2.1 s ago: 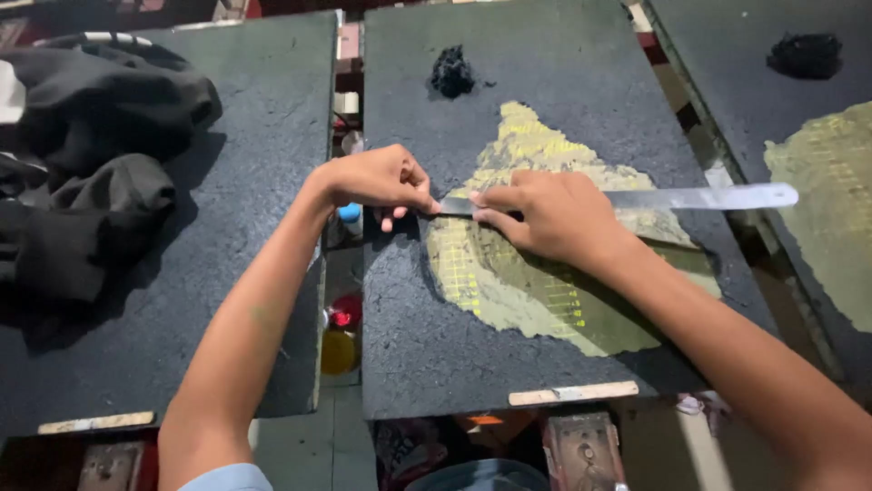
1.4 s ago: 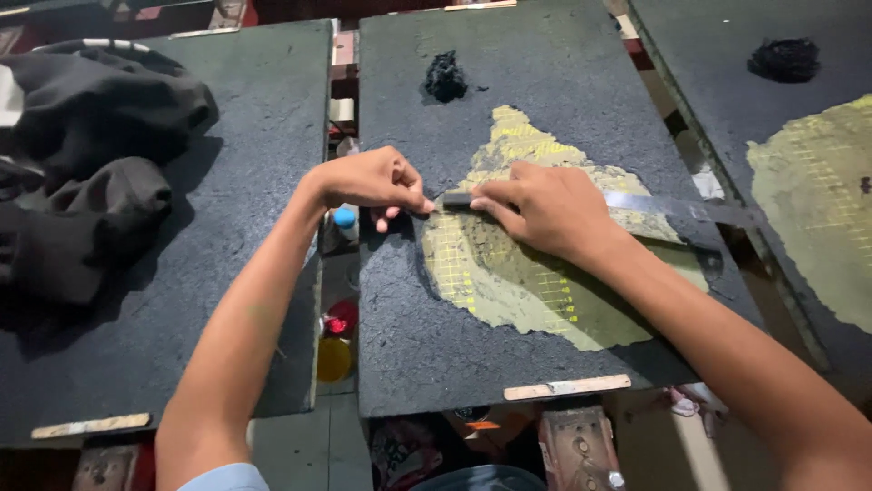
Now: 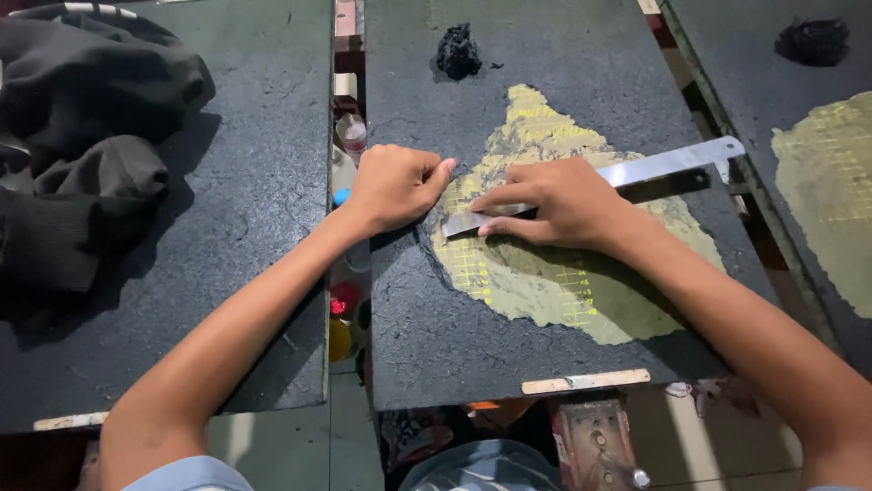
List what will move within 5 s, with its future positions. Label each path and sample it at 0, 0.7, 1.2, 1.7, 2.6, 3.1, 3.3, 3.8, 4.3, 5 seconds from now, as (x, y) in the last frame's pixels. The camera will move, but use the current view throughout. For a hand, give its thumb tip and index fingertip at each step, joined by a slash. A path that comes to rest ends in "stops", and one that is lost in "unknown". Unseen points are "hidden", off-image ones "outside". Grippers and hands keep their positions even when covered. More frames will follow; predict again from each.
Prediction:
long steel ruler: (599, 180) (595, 168) (599, 161) (607, 154) (577, 153) (563, 142) (562, 140) (596, 121) (595, 119) (567, 132)
left hand: (451, 158)/(419, 190) (447, 161)/(416, 190) (446, 164)/(414, 189) (454, 162)/(421, 195) (435, 224)/(408, 236) (428, 224)/(406, 236) (429, 223)/(407, 235) (436, 224)/(400, 234) (427, 220)/(404, 235) (428, 218)/(405, 235)
right hand: (482, 229)/(483, 213) (482, 212)/(488, 206) (481, 197)/(488, 188) (482, 197)/(488, 187) (469, 202)/(495, 204) (457, 193)/(485, 203) (461, 180)/(489, 192) (488, 159)/(513, 170) (488, 163)/(508, 166) (462, 209)/(484, 206)

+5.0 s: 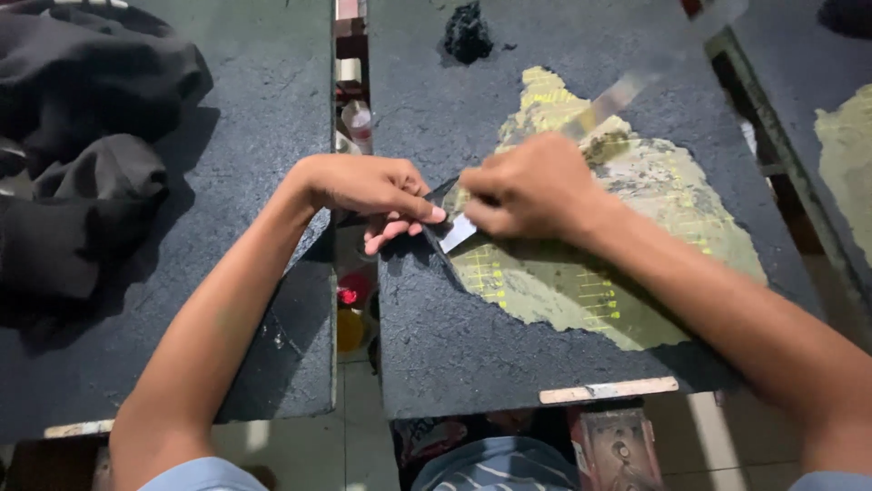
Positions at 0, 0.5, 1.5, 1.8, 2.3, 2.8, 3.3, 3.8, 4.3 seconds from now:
long steel ruler: (589, 120) (611, 101) (586, 115) (603, 117) (668, 150) (641, 283) (615, 308) (630, 281) (649, 267)
left hand: (437, 218)/(413, 235) (438, 219)/(413, 238) (436, 220)/(411, 238) (445, 209)/(413, 236) (430, 305)/(471, 256) (465, 284)/(441, 270) (465, 279)/(433, 275) (454, 268)/(435, 262) (415, 280)/(427, 257)
right hand: (473, 205)/(497, 201) (503, 148)/(525, 149) (478, 179)/(502, 184) (479, 179)/(501, 181) (490, 200)/(518, 199) (491, 245)/(495, 221) (477, 253)/(470, 240) (490, 260)/(482, 238) (505, 295)/(490, 279)

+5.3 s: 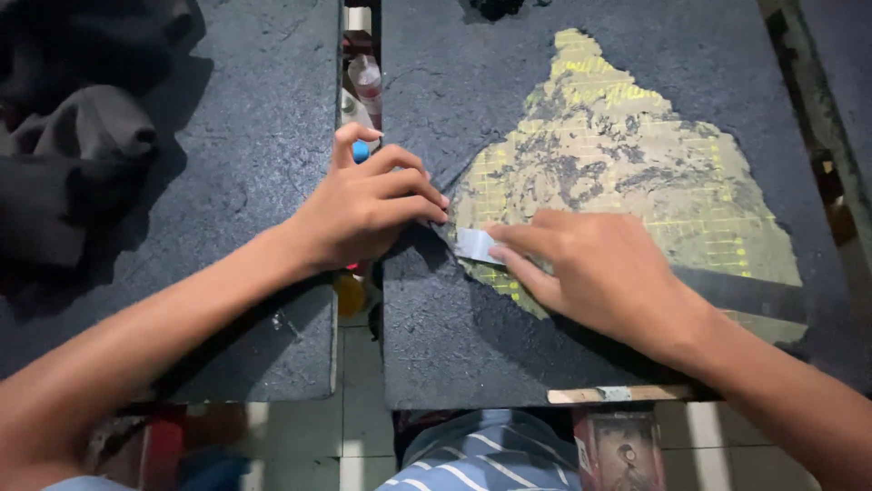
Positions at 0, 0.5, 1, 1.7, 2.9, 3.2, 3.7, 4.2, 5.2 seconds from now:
long steel ruler: (654, 284) (641, 290) (638, 282) (712, 202) (666, 92) (675, 81) (655, 95) (689, 69) (673, 81)
left hand: (415, 190)/(439, 215) (413, 178)/(417, 204) (423, 183)/(416, 204) (452, 105)/(455, 101) (453, 143)/(414, 172) (452, 140)/(414, 170) (454, 134)/(412, 169) (485, 199)/(415, 196) (461, 161)/(426, 180)
right hand: (497, 259)/(492, 236) (482, 223)/(486, 192) (483, 216)/(477, 192) (518, 194)/(519, 156) (478, 161)/(529, 165) (495, 131)/(538, 139) (485, 145)/(524, 150) (522, 138)/(560, 148) (501, 146)/(526, 144)

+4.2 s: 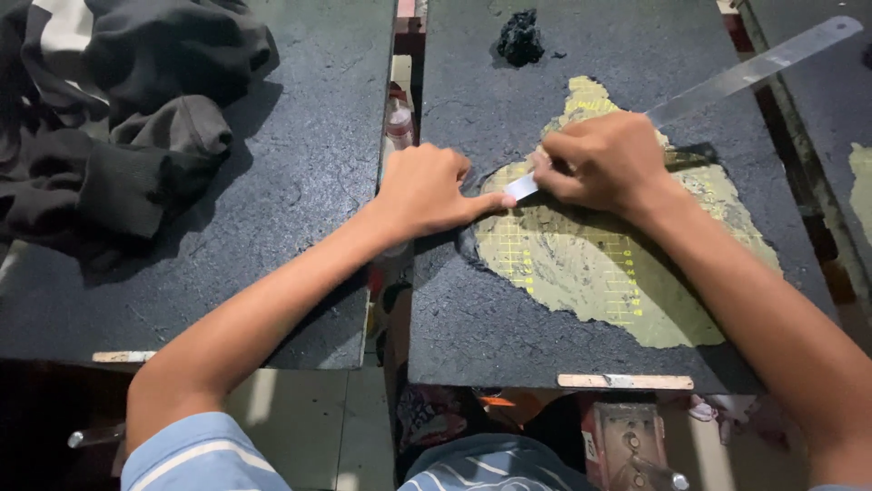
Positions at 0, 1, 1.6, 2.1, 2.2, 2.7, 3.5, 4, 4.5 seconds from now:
long steel ruler: (679, 106) (666, 115) (658, 128) (661, 125) (663, 130) (670, 167) (687, 144) (687, 135) (692, 158)
left hand: (507, 205)/(446, 200) (488, 174)/(456, 189) (480, 170)/(454, 188) (486, 166)/(459, 178) (486, 167)/(463, 177) (482, 165)/(459, 180) (478, 165)/(459, 178) (479, 165)/(458, 178) (487, 170)/(454, 187)
right hand: (540, 159)/(572, 169) (522, 163)/(543, 163) (518, 151)/(553, 166) (510, 162)/(546, 171) (510, 158)/(549, 165) (491, 180)/(535, 167) (518, 168)/(551, 153) (524, 143)/(565, 154) (555, 136)/(584, 156)

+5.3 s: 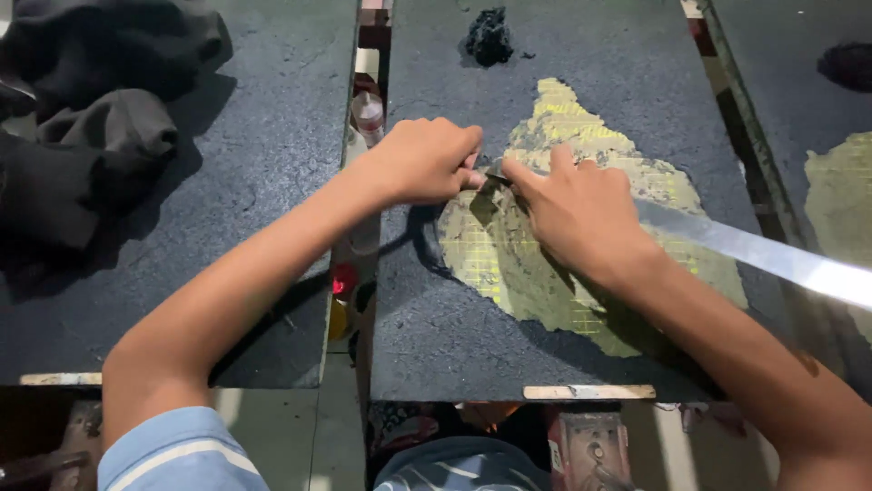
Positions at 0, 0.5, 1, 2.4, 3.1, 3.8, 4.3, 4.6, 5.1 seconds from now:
long steel ruler: (688, 228) (661, 259) (659, 264) (639, 252) (658, 253) (682, 228) (664, 253) (641, 254) (688, 223)
left hand: (479, 180)/(460, 164) (468, 156)/(451, 166) (426, 66)/(432, 120) (427, 69)/(426, 123) (423, 68)/(423, 116) (408, 55)/(413, 105) (416, 61)/(409, 105) (403, 63)/(392, 100) (475, 148)/(469, 141)
right hand: (534, 186)/(511, 157) (526, 196)/(505, 175) (522, 191)/(499, 160) (503, 178)/(495, 148) (500, 174)/(503, 184) (494, 155)/(494, 155) (506, 166)/(516, 187) (492, 166)/(497, 155) (505, 161)/(507, 154)

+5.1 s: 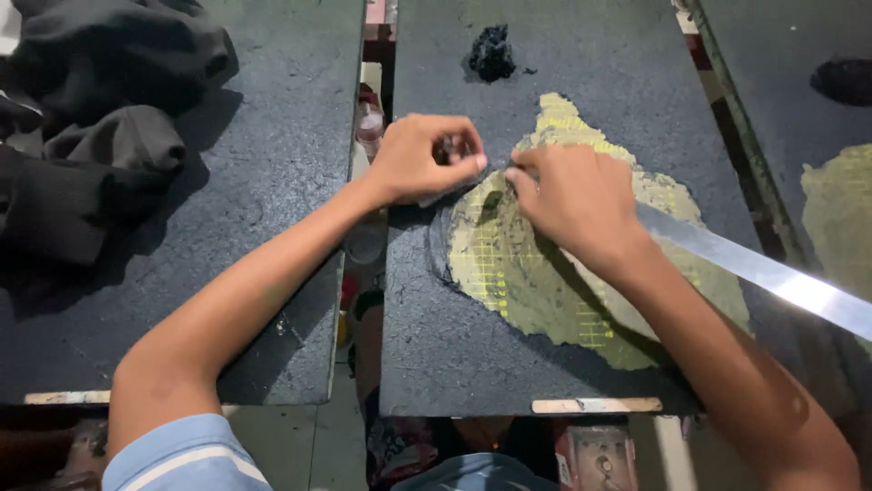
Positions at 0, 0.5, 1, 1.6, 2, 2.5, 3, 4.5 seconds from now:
long steel ruler: (695, 240) (655, 270) (640, 268) (661, 192) (668, 174) (655, 169) (699, 159) (684, 178)
left hand: (483, 165)/(478, 158) (479, 161)/(481, 162) (484, 177)/(482, 165) (474, 179)/(465, 173) (474, 176)/(464, 173) (477, 174)/(464, 171) (490, 158)/(465, 163) (507, 178)/(471, 167)
right hand: (513, 178)/(515, 170) (496, 185)/(494, 183) (495, 185)/(489, 171) (529, 186)/(529, 174) (513, 174)/(518, 153) (509, 173)/(511, 150) (550, 167)/(552, 143) (522, 156)/(549, 153)

